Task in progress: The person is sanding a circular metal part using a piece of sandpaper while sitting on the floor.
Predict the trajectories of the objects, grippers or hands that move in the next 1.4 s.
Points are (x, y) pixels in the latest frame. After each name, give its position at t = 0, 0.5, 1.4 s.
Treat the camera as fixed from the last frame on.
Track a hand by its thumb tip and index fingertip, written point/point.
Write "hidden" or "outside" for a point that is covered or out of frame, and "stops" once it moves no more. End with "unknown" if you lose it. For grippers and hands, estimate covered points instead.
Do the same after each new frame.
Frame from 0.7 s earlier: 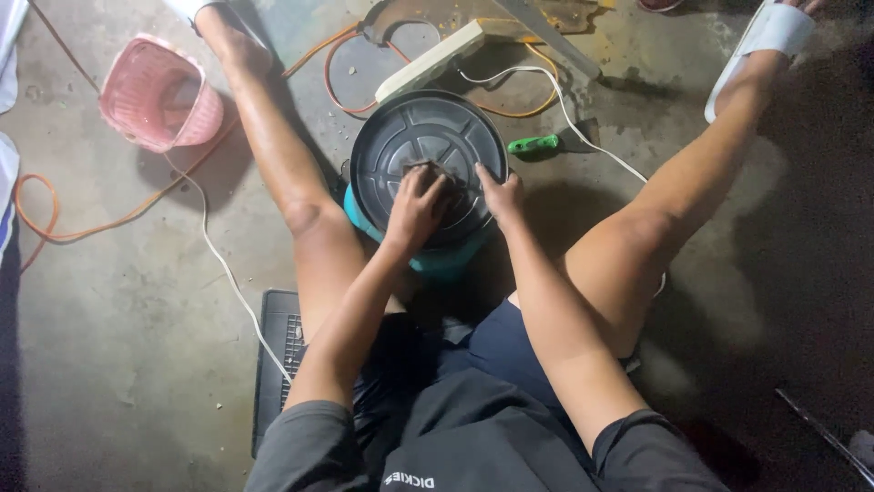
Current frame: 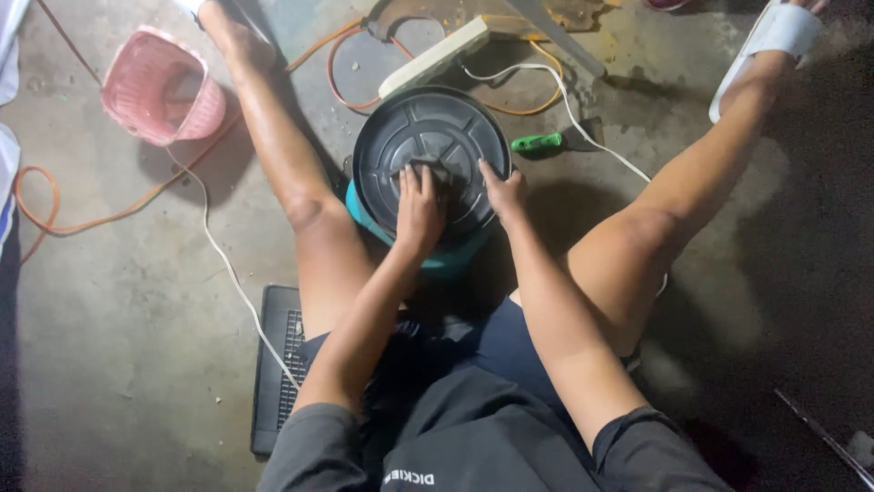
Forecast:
dark piece of sandpaper: (425, 179) (428, 190) (447, 202)
left hand: (445, 200)/(424, 168) (462, 225)/(440, 185) (484, 235)/(446, 186)

